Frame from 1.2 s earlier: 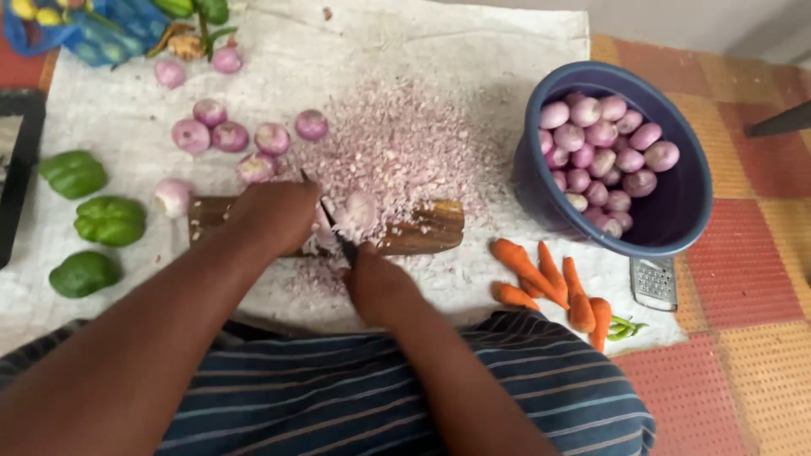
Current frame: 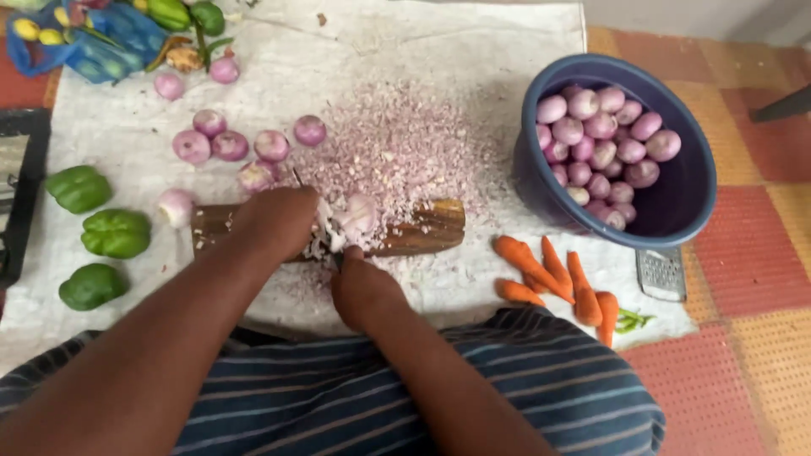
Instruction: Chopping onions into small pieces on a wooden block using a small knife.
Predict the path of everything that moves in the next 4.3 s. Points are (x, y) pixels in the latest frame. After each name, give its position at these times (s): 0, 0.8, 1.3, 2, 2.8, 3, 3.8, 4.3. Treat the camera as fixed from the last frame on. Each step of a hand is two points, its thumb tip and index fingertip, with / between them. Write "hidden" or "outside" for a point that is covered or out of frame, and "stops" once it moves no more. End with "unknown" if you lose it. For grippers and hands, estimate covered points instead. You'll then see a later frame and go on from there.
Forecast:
small knife with dark handle: (326, 228) (344, 216) (340, 203) (329, 210) (328, 224) (364, 206) (363, 214) (343, 222)
partly chopped onion piece: (317, 225) (329, 222) (332, 226) (326, 223) (322, 227) (337, 228) (318, 227) (325, 227)
left hand: (300, 217)/(302, 211) (315, 208)/(319, 202) (311, 211)/(313, 212) (308, 208)/(309, 208) (306, 213)/(309, 212) (324, 213)/(320, 197) (327, 228)/(315, 194) (317, 213)/(318, 211)
right hand: (341, 284)/(353, 276) (359, 267)/(381, 252) (347, 266)/(370, 257) (340, 269)/(363, 262) (341, 270)/(360, 259) (370, 262)/(390, 253) (373, 265)/(389, 238) (362, 280)/(381, 256)

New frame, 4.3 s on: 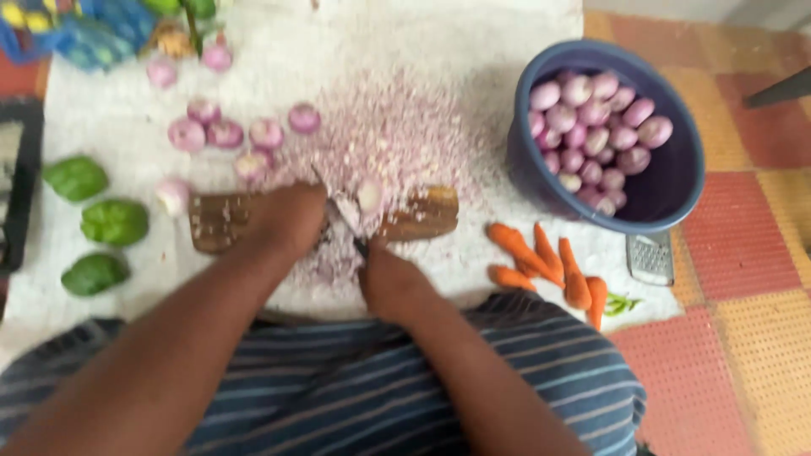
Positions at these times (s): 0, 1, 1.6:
small knife with dark handle: (342, 218) (354, 211) (323, 215)
left hand: (317, 209)/(317, 207) (310, 235)/(310, 214) (303, 212)/(303, 210)

